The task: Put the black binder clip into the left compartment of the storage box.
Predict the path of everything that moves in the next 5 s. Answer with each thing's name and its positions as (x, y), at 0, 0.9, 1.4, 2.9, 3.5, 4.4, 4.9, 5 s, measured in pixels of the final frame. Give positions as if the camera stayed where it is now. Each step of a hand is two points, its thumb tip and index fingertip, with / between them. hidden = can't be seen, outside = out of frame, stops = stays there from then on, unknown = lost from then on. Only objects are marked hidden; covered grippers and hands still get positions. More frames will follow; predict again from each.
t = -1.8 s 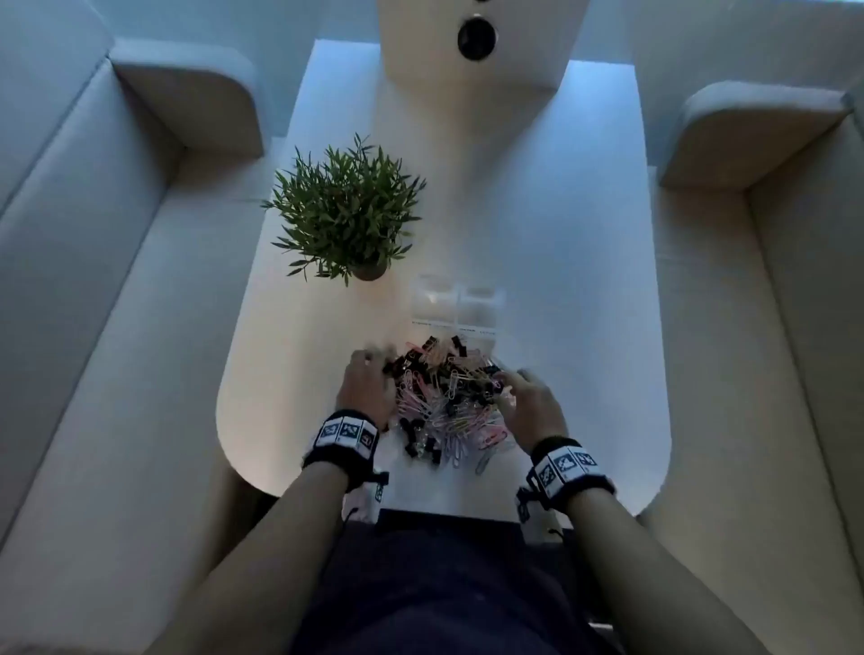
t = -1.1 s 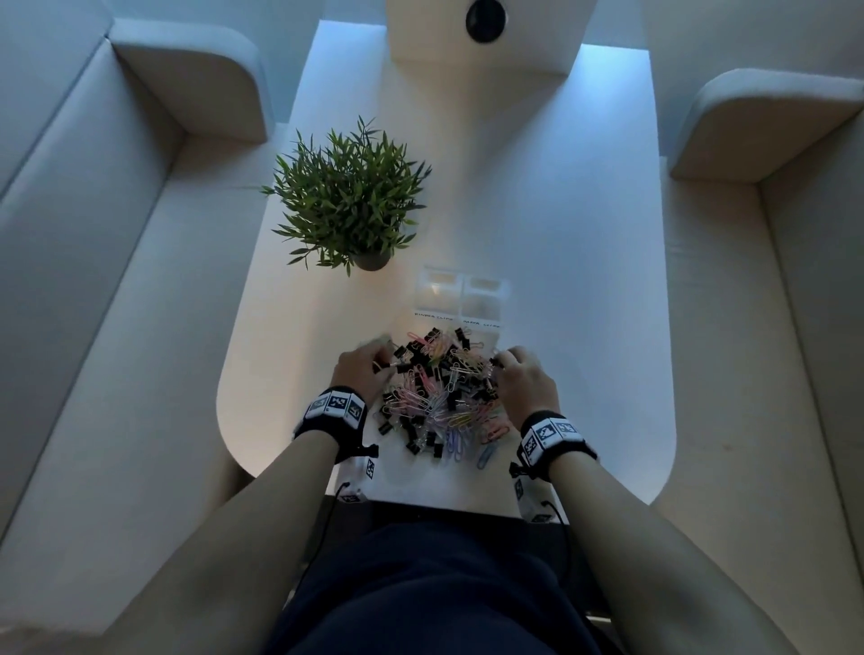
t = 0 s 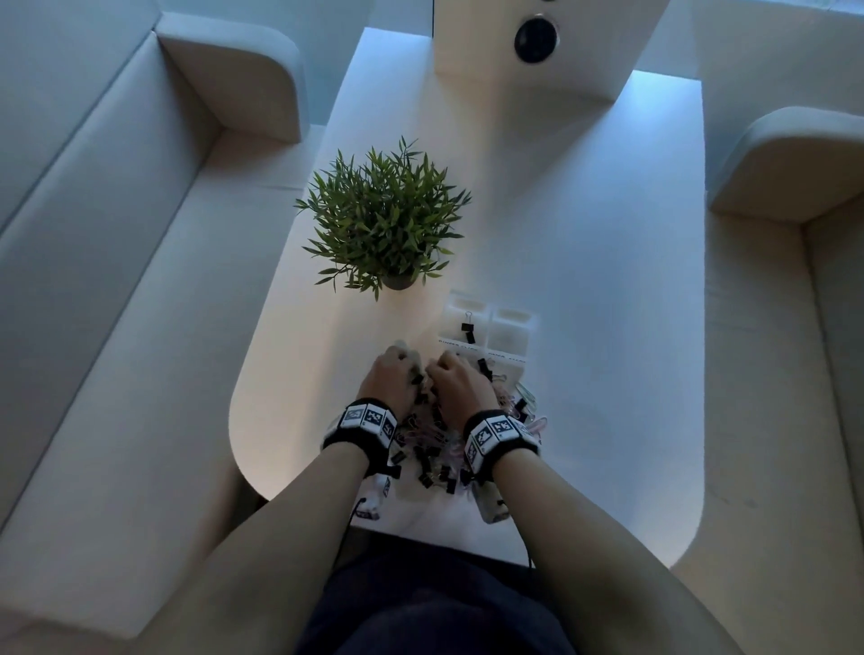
black binder clip: hidden hidden (396, 378) (428, 379) (405, 390) hidden hidden hidden
black binder clip: hidden hidden hidden (449, 358) (453, 358) (495, 317) (528, 326) (511, 317)
left hand: (416, 382)/(416, 377) (415, 399)/(420, 388) (398, 383)/(393, 384) (453, 385)/(453, 380) (420, 392)/(424, 386) (458, 302)/(469, 295) (442, 339)/(445, 321) (440, 340)/(443, 324)
right hand: (443, 385)/(432, 376) (452, 390)/(431, 372) (458, 386)/(429, 372) (472, 389)/(472, 379) (452, 384)/(448, 364) (490, 320)/(480, 315) (525, 328)/(516, 318) (513, 322)/(500, 316)

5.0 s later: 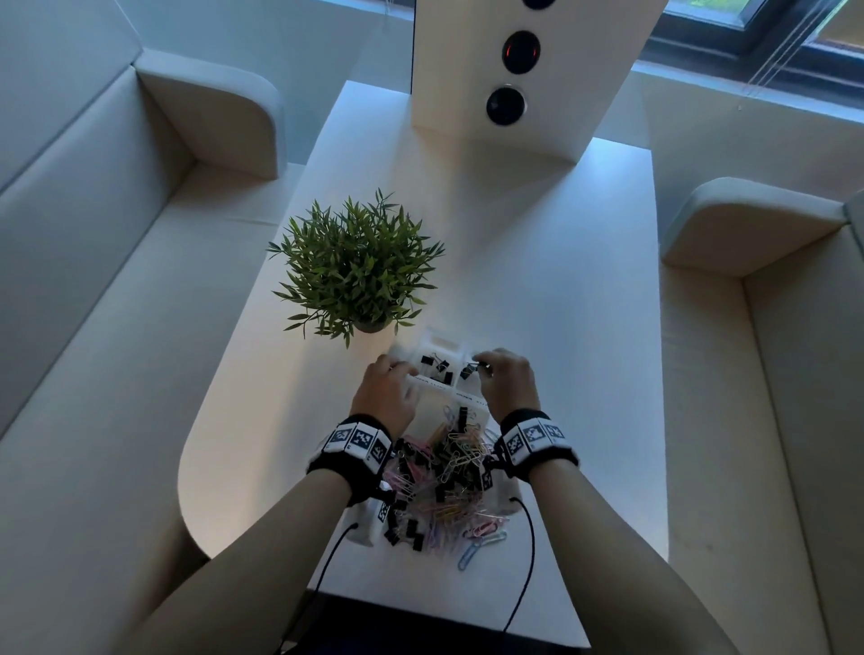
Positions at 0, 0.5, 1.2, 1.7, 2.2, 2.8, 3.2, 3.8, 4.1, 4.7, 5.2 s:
black binder clip: hidden hidden hidden hidden (383, 443) (347, 425) (353, 412) hidden hidden hidden hidden
left hand: (411, 388)/(415, 371) (396, 406)/(401, 390) (405, 404)/(410, 374) (391, 459)/(406, 440) (390, 451)/(385, 444) (341, 415)/(357, 412) (356, 419)/(365, 403) (420, 347)/(434, 327) (415, 358)/(429, 342) (383, 454)/(393, 447) (403, 430)/(404, 426)
right hand: (484, 371)/(472, 365) (482, 366)/(472, 373) (457, 366)/(458, 352) (460, 439)/(451, 431) (482, 441)/(471, 429) (408, 444)/(399, 431) (406, 440)/(408, 443) (448, 351)/(441, 340) (485, 357)/(478, 340) (481, 454)/(474, 453) (488, 446)/(478, 442)

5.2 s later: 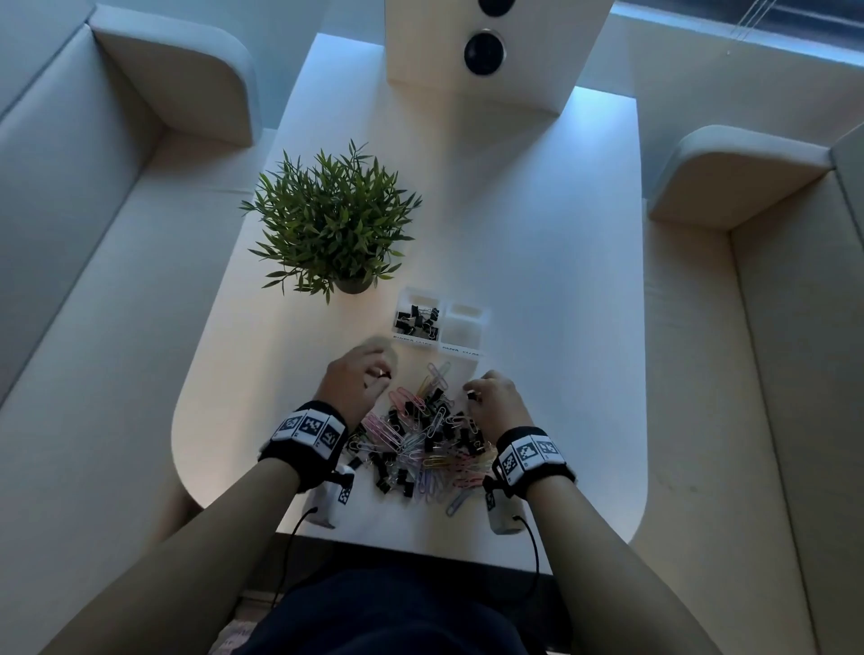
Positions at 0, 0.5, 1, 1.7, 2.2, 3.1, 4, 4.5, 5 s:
black binder clip: (473, 394) (484, 378) (423, 316) hidden hidden hidden hidden hidden hidden
left hand: (389, 383)/(390, 380) (418, 330)/(422, 322) (360, 453)/(367, 436) (416, 425)/(416, 388) (415, 398)/(423, 375) (418, 375)/(426, 379) (425, 379)/(422, 376) (421, 320)/(424, 311) (439, 429)/(443, 420)
right hand: (473, 396)/(464, 393) (468, 379)/(471, 374) (424, 326)/(424, 313) (453, 452)/(459, 429) (446, 423)/(446, 425) (449, 401)/(449, 404) (421, 312)/(419, 296) (525, 388)/(519, 378) (507, 430)/(500, 422)

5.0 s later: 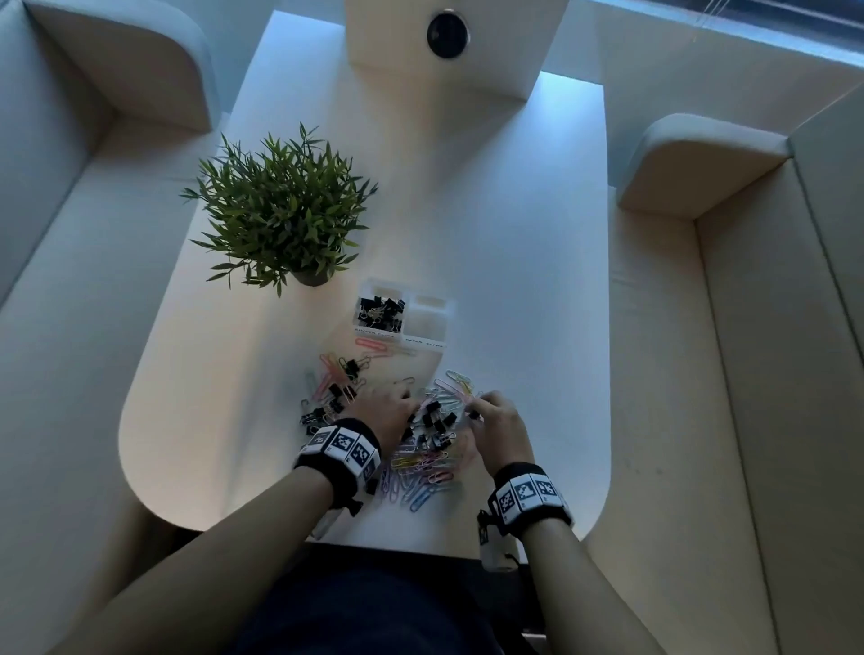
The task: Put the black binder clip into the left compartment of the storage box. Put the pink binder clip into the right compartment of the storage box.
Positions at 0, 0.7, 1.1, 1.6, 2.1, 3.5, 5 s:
black binder clip: (474, 413) (451, 414) (456, 416) (413, 310) (394, 298) hidden hidden
black binder clip: hidden hidden hidden hidden hidden (419, 391) (388, 311)
left hand: (403, 422)/(407, 414) (423, 411)/(433, 399) (422, 418)/(421, 408) (382, 312)/(379, 306) (377, 277)/(371, 298) (335, 358)/(340, 346) (323, 472)/(335, 444)
right hand: (472, 421)/(465, 413) (453, 423)/(438, 416) (456, 424)/(449, 420) (403, 318)/(399, 310) (398, 306)/(397, 290) (408, 397)/(408, 391) (383, 320)/(382, 302)

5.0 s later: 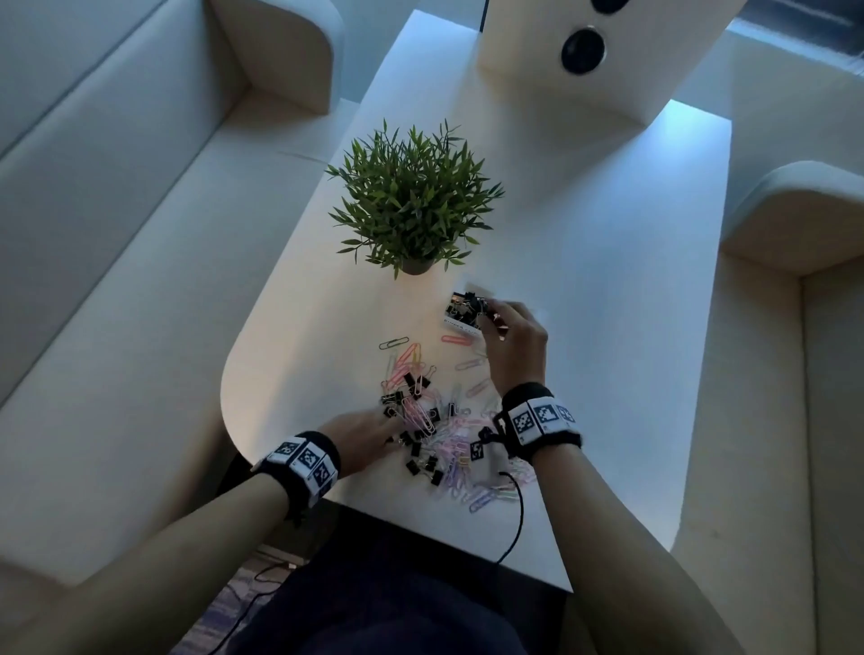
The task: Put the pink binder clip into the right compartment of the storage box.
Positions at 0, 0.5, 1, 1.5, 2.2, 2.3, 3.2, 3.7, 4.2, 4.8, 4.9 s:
bunch of black binder clips: hidden hidden hidden (508, 436) (555, 437) (566, 444) (569, 425) (545, 425) (559, 421) hidden hidden
bunch of black binder clips: hidden hidden hidden hidden (471, 396) (481, 396) (483, 399) (441, 362) (471, 299) hidden hidden
left hand: (393, 452)/(407, 429) (436, 323)/(439, 334) (484, 320)/(492, 305) (494, 452)/(492, 443) (484, 414)/(486, 395) (480, 397)/(491, 385) (491, 399)/(483, 406) (429, 323)/(470, 344) (462, 300)/(474, 300) (437, 311)/(439, 308) (415, 351)/(414, 349)
right hand: (482, 320)/(485, 303) (535, 327)/(535, 314) (483, 458)/(475, 439) (507, 453)/(500, 424) (568, 432)/(556, 428) (578, 437)/(562, 428) (583, 422)/(561, 402) (537, 424)/(537, 420) (571, 410)/(558, 407) (479, 288)/(470, 287) (465, 299)/(459, 289)

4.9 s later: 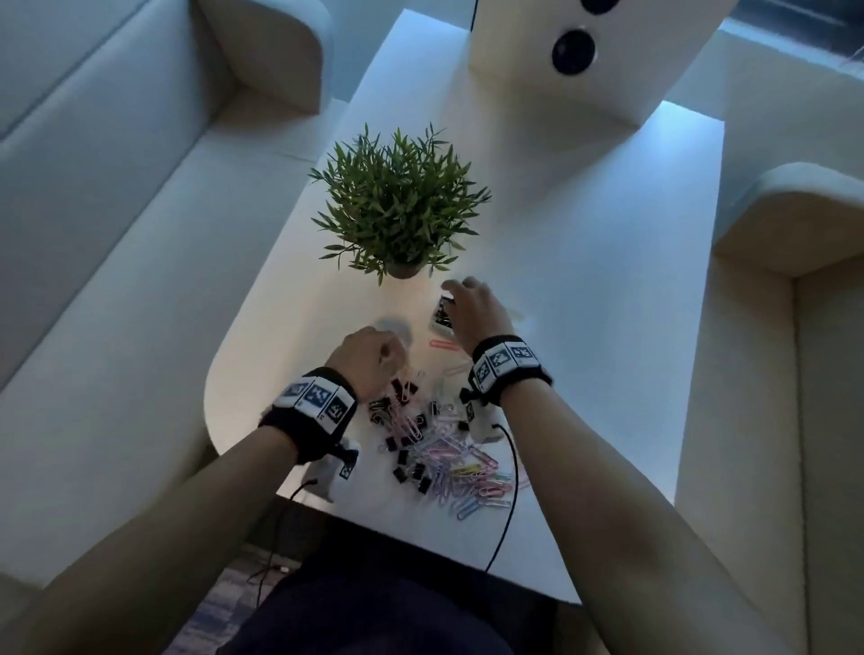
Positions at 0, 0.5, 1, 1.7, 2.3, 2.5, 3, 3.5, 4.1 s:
black binder clip: hidden hidden hidden hidden hidden (420, 394) (432, 386) (479, 320) hidden
left hand: (401, 357)/(401, 355) (377, 409)/(396, 388) (383, 411)/(389, 393) (358, 387)/(361, 389) (392, 385)/(402, 383) (397, 384)/(400, 382) (373, 401)/(371, 389) (372, 399)/(388, 386) (448, 309)/(450, 314)
right hand: (452, 303)/(447, 293) (403, 399)/(400, 381) (439, 406)/(437, 408) (436, 398)/(430, 385) (432, 399)/(429, 391) (411, 399)/(406, 383) (426, 386)/(419, 392) (467, 317)/(467, 307) (526, 336)/(521, 327)

